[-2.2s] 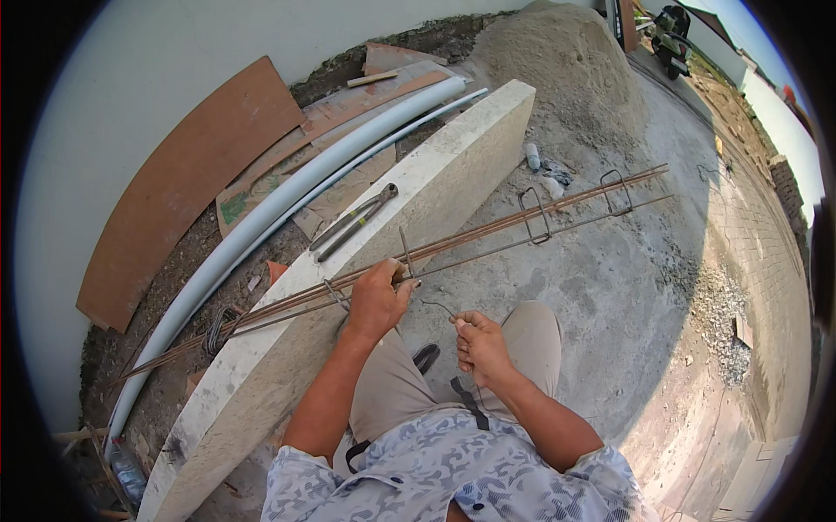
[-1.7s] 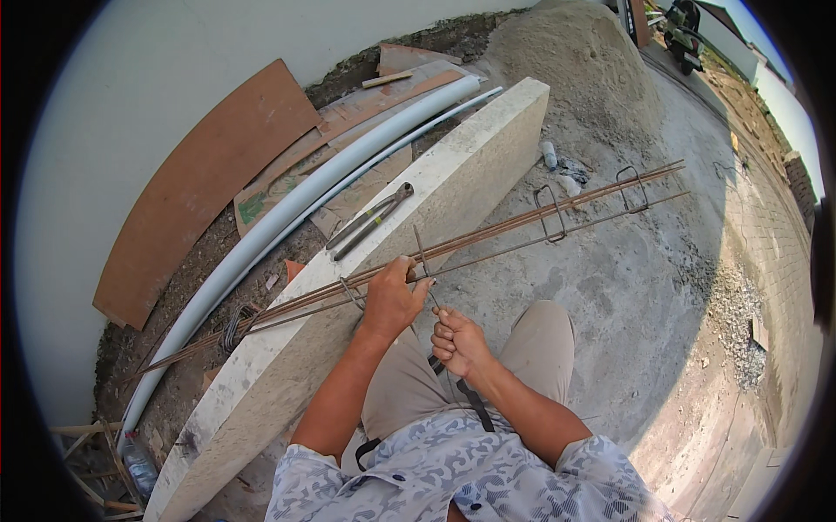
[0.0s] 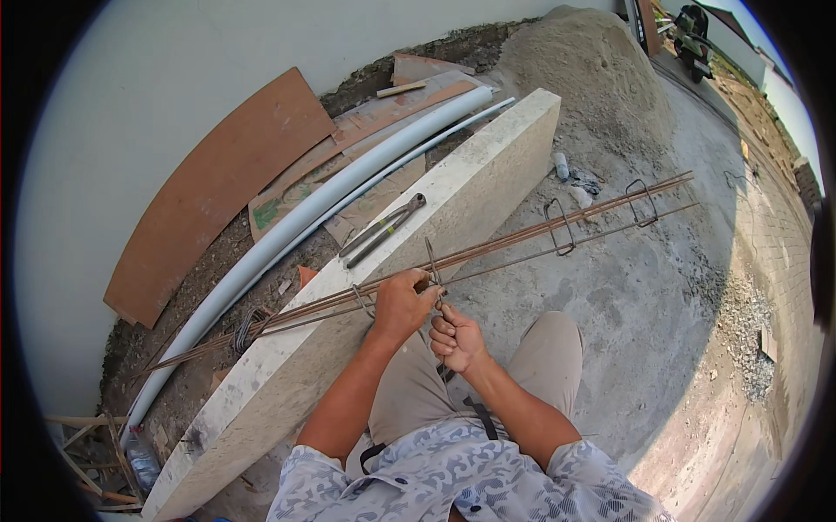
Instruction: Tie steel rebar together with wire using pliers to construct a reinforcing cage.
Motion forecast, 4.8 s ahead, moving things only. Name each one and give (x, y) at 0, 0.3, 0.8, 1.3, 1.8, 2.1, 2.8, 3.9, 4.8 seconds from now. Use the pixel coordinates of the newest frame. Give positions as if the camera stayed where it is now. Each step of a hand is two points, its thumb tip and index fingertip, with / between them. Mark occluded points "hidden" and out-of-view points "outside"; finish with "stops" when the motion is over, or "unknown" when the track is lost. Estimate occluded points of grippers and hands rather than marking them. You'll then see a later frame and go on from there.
length of thin tie wire: (440, 305) (441, 304) (446, 294) (525, 281) (563, 262) (578, 256) (513, 332) (515, 346) (441, 302)
left hand: (438, 289)/(426, 281) (438, 289)/(430, 284) (439, 291)/(429, 287) (447, 301)/(435, 290) (450, 296)/(435, 291) (446, 296)/(437, 291) (451, 297)/(438, 289) (449, 292)/(440, 287) (446, 301)/(446, 293)

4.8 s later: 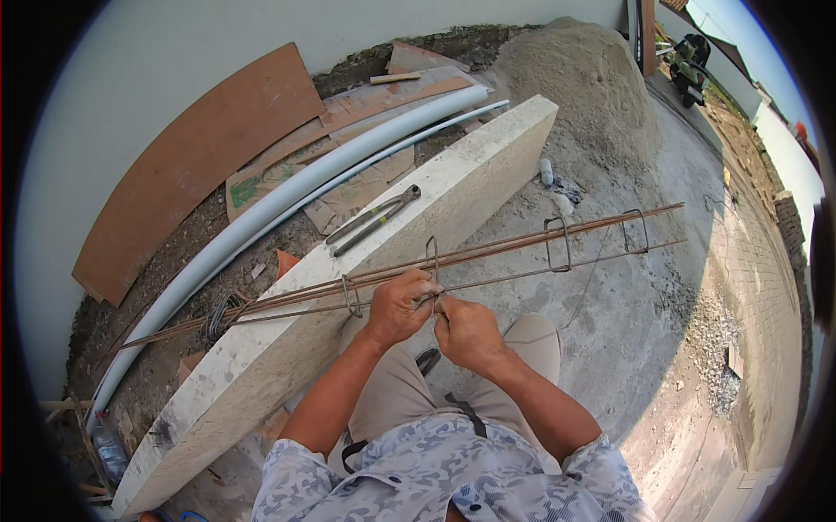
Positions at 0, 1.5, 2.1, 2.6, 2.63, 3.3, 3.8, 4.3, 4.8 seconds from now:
steel pincer pliers with yellow-banded handles: (376, 218) (380, 213) (372, 210) (491, 289) (498, 285) (499, 294) (484, 272) (482, 295) (488, 305)
length of thin tie wire: (438, 300) (468, 351) stops
left hand: (435, 298)/(437, 290) (363, 243)/(358, 218) (359, 239)/(348, 215) (448, 329)/(445, 281) (445, 325)/(446, 274) (433, 296)/(431, 239) stops
right hand: (440, 316)/(444, 312) (514, 333)/(517, 316) (484, 332)/(491, 302) (467, 303)/(456, 298) (480, 301)/(468, 295) (528, 314)/(515, 278) (519, 274)/(502, 249) (508, 320)/(517, 291) (506, 329)/(516, 313)

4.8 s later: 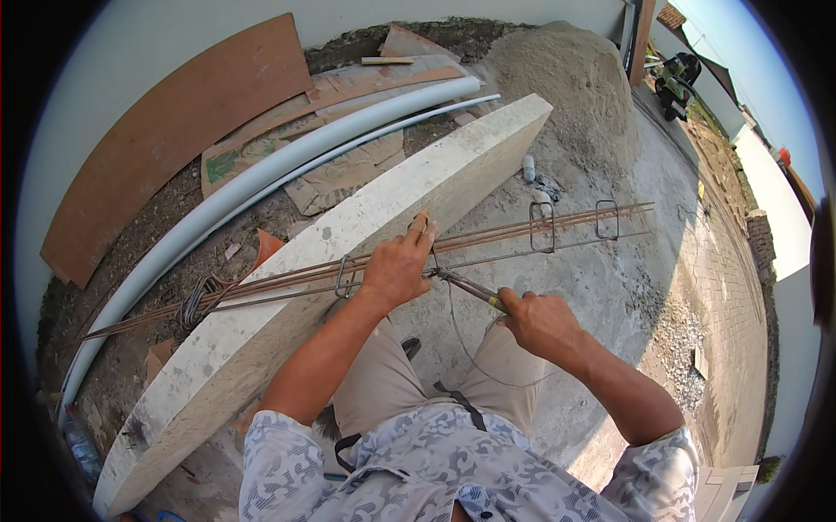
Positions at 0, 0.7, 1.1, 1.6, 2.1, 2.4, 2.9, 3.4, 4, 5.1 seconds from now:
steel pincer pliers with yellow-banded handles: (486, 295) (481, 290) (471, 318) (469, 317) (466, 323) (464, 323) (463, 318) (457, 323) (460, 311) (453, 322)
length of thin tie wire: (465, 348) (465, 348) (490, 348) (506, 326) (552, 311) (544, 317) (534, 360) (501, 363) (465, 360) (458, 347)
right hand: (503, 319)/(514, 303) (506, 310)/(509, 296) (474, 359)/(477, 344) (484, 342)/(487, 313) (473, 348)/(486, 346) (466, 367)/(474, 359) (474, 342)/(479, 335) (461, 361)/(465, 354) (470, 341)/(480, 324) (462, 364)/(466, 332)

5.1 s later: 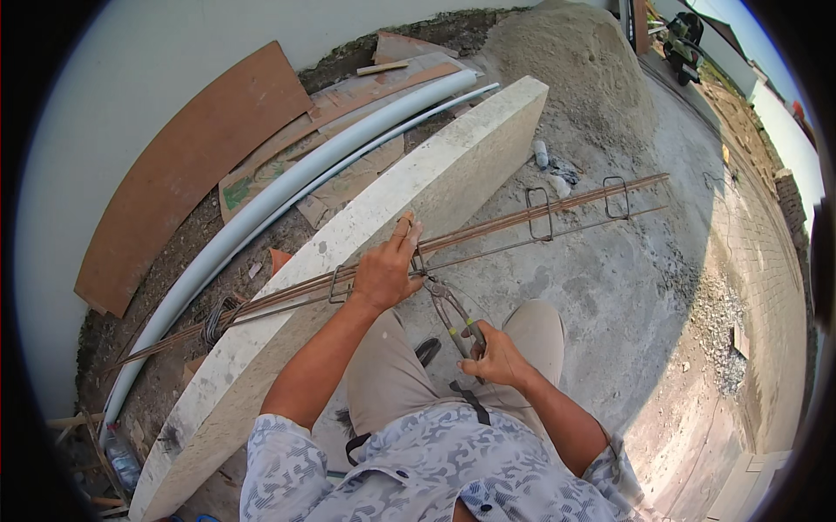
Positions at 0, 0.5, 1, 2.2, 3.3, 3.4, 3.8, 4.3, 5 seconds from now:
length of thin tie wire: (460, 347) (485, 330) (433, 306) hidden hidden hidden hidden hidden hidden
left hand: (418, 281)/(417, 225) (417, 289)/(420, 232) (439, 311)/(427, 289) (451, 284)/(454, 296) (459, 288)/(457, 296) (458, 288)/(460, 296) (458, 286)/(460, 294) (459, 284)/(463, 289) (456, 277)/(463, 297)
right hand: (468, 363)/(473, 331) (475, 371)/(467, 360) (459, 365)/(468, 348) (459, 363)/(467, 349) (465, 364)/(467, 364) (467, 358)/(469, 364) (473, 344)/(467, 343) (468, 343)/(471, 351) (464, 351)/(480, 340)

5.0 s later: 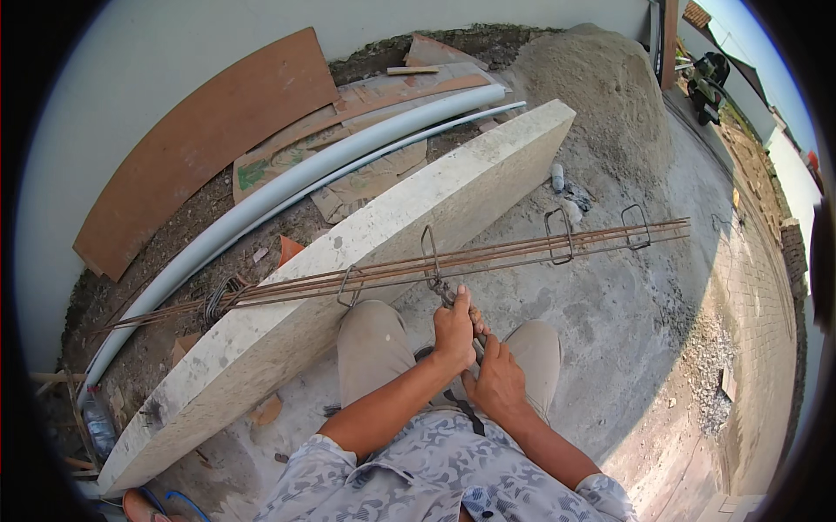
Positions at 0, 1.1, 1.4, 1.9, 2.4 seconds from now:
steel pincer pliers with yellow-banded handles: (466, 326) (459, 330) (464, 344) (467, 350) (460, 351)
left hand: (468, 289)/(472, 309) (462, 295)/(465, 311) (469, 309)/(469, 318) (444, 313)/(460, 318) (442, 316)/(449, 320)
right hand: (466, 363)/(483, 354) (457, 371)/(468, 363) (456, 390)/(456, 385) (462, 379)/(458, 372) (460, 374)/(456, 358)

